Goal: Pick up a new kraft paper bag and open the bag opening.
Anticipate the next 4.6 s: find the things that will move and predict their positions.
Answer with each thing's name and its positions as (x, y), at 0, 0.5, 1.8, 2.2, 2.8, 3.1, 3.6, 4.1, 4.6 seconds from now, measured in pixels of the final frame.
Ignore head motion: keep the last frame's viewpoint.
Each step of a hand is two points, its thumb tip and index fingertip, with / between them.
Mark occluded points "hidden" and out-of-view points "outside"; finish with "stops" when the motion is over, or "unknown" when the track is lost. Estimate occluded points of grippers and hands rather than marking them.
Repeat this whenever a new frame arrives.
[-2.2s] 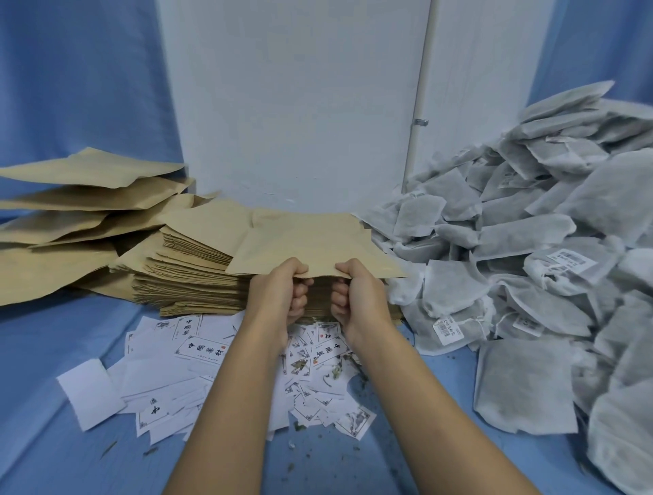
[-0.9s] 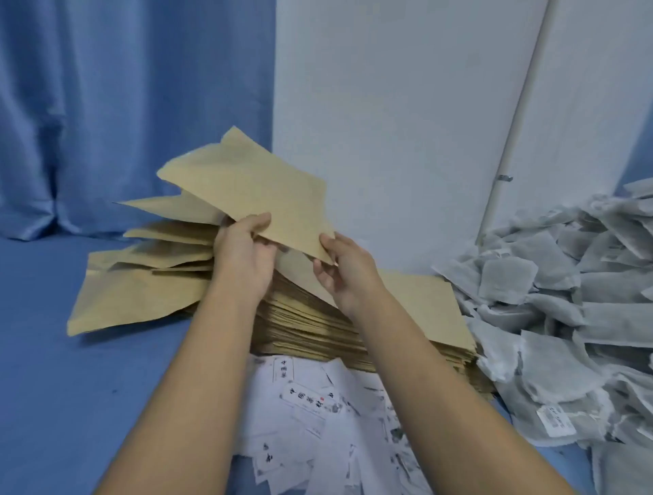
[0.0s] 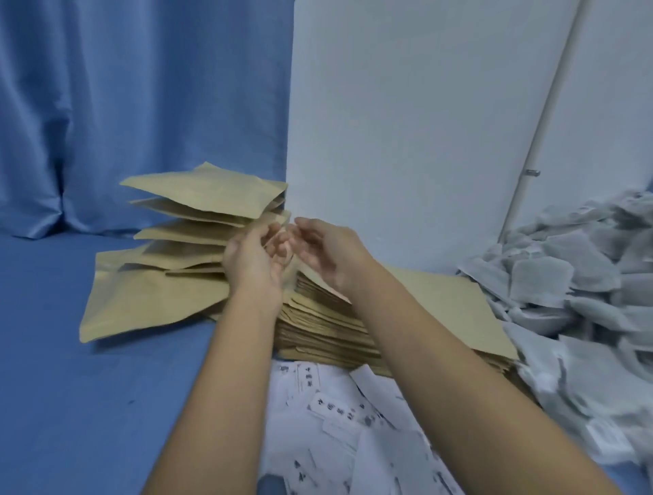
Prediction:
kraft paper bag with window strip: (418, 306) (408, 299) (439, 309) (440, 310) (438, 309) (438, 311) (416, 310) (507, 262) (433, 277)
left hand: (270, 231)/(268, 226) (344, 322)/(353, 326) (445, 346)/(448, 325) (449, 348)/(447, 324) (433, 347)/(441, 325) (435, 347)/(442, 329) (453, 360)/(464, 350) (497, 271)/(517, 255) (390, 290)/(392, 265)
right hand: (297, 224)/(294, 224) (414, 319)/(405, 308) (457, 355)/(454, 327) (458, 357)/(455, 328) (453, 357)/(448, 328) (455, 348)/(445, 341) (450, 355)/(433, 359) (455, 330)/(449, 326) (477, 322)/(483, 307)

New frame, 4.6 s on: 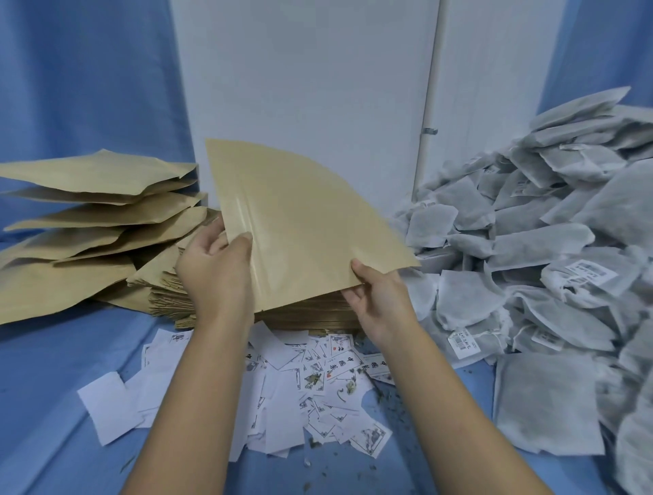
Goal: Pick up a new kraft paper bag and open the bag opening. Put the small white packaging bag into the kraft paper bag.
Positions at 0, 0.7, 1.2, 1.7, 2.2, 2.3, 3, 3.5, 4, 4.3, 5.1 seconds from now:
kraft paper bag with window strip: (301, 227) (286, 247) (287, 251) (296, 259) (301, 248) (303, 251) (336, 224) (300, 251) (297, 255) (309, 256) (342, 252)
left hand: (245, 239)/(237, 212) (318, 279)/(328, 274) (307, 278)/(325, 267) (317, 282)/(330, 229) (320, 282)/(334, 237) (309, 284)/(325, 245) (321, 246)/(327, 280) (287, 289)/(293, 277) (275, 271)/(229, 223) (276, 251)/(276, 242) (303, 240)/(299, 224)
right hand: (346, 263)/(355, 249) (323, 282)/(329, 280) (319, 288)/(319, 282) (319, 291)/(326, 288) (326, 281)/(325, 278) (330, 280)/(323, 273) (325, 264)/(315, 239) (363, 276)/(338, 236) (364, 266)/(364, 231) (365, 254)/(371, 227) (431, 303)/(443, 279)

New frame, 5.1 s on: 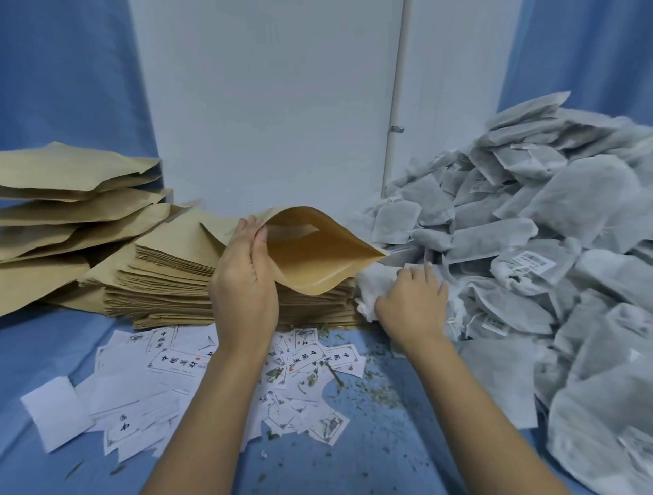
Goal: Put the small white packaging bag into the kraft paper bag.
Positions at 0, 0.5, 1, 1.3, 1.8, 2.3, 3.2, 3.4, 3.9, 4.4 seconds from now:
kraft paper bag with window strip: (301, 247) (305, 243) (297, 237) (294, 230) (281, 229) (270, 240) (279, 243) (281, 246) (310, 251) (311, 251)
white sachets with barcode label: (426, 286) (418, 261) (390, 280) (390, 265) (310, 319) (323, 248) hidden hidden (314, 246) (315, 245)
pair of white labelled sachets: (410, 326) (410, 326) (410, 326) (410, 326) (410, 326) (410, 326) (410, 326) (410, 326) (433, 315) (429, 311)
left hand: (260, 235)/(257, 219) (256, 231)/(255, 217) (240, 226)/(242, 217) (232, 225)/(238, 230) (220, 223)/(219, 207) (254, 239)/(248, 220) (276, 245)/(267, 226) (275, 238)/(267, 223) (283, 236)/(276, 224) (280, 235)/(277, 224)
right hand: (392, 295)/(404, 272) (410, 281)/(404, 260) (376, 314)/(378, 273) (397, 278)/(388, 279) (346, 286)/(317, 261) (351, 237)/(324, 234) (287, 254)/(281, 264) (299, 254)/(290, 272) (378, 298)/(387, 293) (391, 308)/(393, 308)

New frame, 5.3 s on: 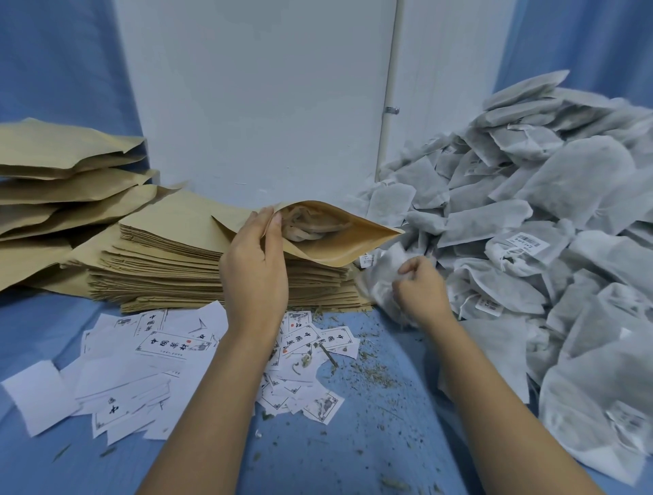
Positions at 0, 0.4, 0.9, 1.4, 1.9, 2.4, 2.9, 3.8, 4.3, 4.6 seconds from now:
kraft paper bag with window strip: (306, 232) (306, 233) (302, 231) (280, 212) (279, 222) (279, 226) (290, 224) (293, 223) (297, 225) (302, 229)
white sachets with barcode label: (311, 223) (311, 223) (304, 222) (273, 197) hidden hidden hidden hidden hidden hidden
pair of white labelled sachets: (400, 281) (395, 275) (394, 265) (321, 277) (333, 242) (332, 247) (303, 239) hidden hidden (313, 224)
left hand: (274, 216)/(271, 205) (274, 217)/(273, 206) (263, 216)/(262, 204) (225, 205)/(222, 191) (255, 221)/(248, 202) (280, 220)/(264, 205) (285, 223)/(274, 209) (278, 223)/(273, 208) (279, 222)/(276, 210) (277, 228)/(274, 213)
right hand: (403, 285)/(401, 270) (392, 275)/(422, 269) (380, 261)/(408, 233) (343, 267)/(318, 237) (359, 244)/(334, 237) (350, 249)/(338, 233) (305, 223)/(302, 219) (307, 227)/(313, 240) (306, 231)/(299, 235) (387, 270)/(376, 269)

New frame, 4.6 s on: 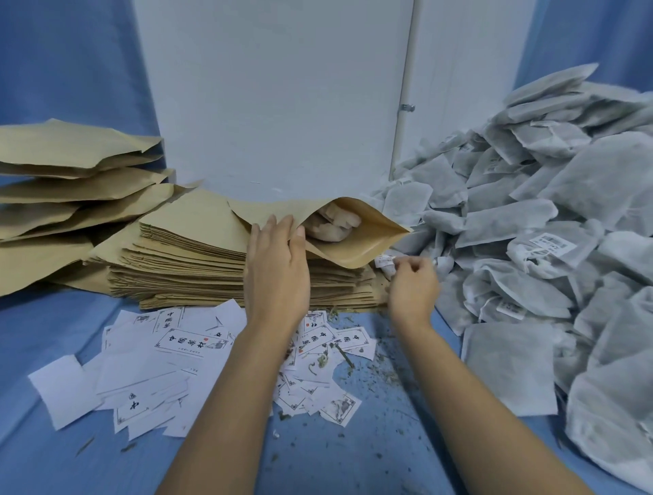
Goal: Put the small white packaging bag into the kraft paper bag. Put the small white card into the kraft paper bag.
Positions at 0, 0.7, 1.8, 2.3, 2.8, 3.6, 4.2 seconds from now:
small white sachet: (393, 265) (395, 262) (398, 281) (391, 285) (395, 294) hidden hidden
left hand: (294, 226)/(291, 211) (291, 224)/(286, 211) (286, 226)/(282, 212) (285, 226)/(282, 213) (288, 227)/(285, 214) (302, 233)/(302, 220) (278, 225)/(283, 206)
right hand: (404, 271)/(393, 269) (412, 270)/(397, 258) (410, 274)/(419, 271) (416, 259)/(407, 283) (389, 277)/(368, 258) (317, 217)/(318, 214) (317, 222)/(306, 230)

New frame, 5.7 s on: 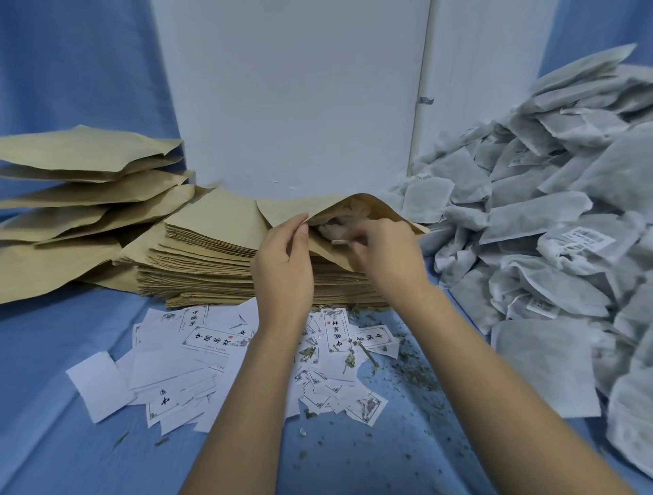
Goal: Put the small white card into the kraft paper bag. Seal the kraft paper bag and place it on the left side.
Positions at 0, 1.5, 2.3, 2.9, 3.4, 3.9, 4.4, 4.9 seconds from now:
kraft paper bag with window strip: (335, 221) (326, 227) (326, 228) (331, 228) (326, 229) (319, 229) (301, 232) (284, 229)
left hand: (300, 225)/(308, 211) (308, 249)/(306, 260) (301, 248)/(287, 260) (301, 246)/(297, 256) (309, 244)/(315, 259) (302, 243)/(301, 258) (307, 247)/(308, 262) (290, 245)/(285, 257)
right hand: (354, 238)/(337, 233) (315, 249)/(323, 261) (331, 249)/(336, 260) (330, 256)/(332, 264) (325, 252)/(325, 264) (335, 253)/(335, 262) (318, 252)/(315, 268) (326, 256)/(331, 266)

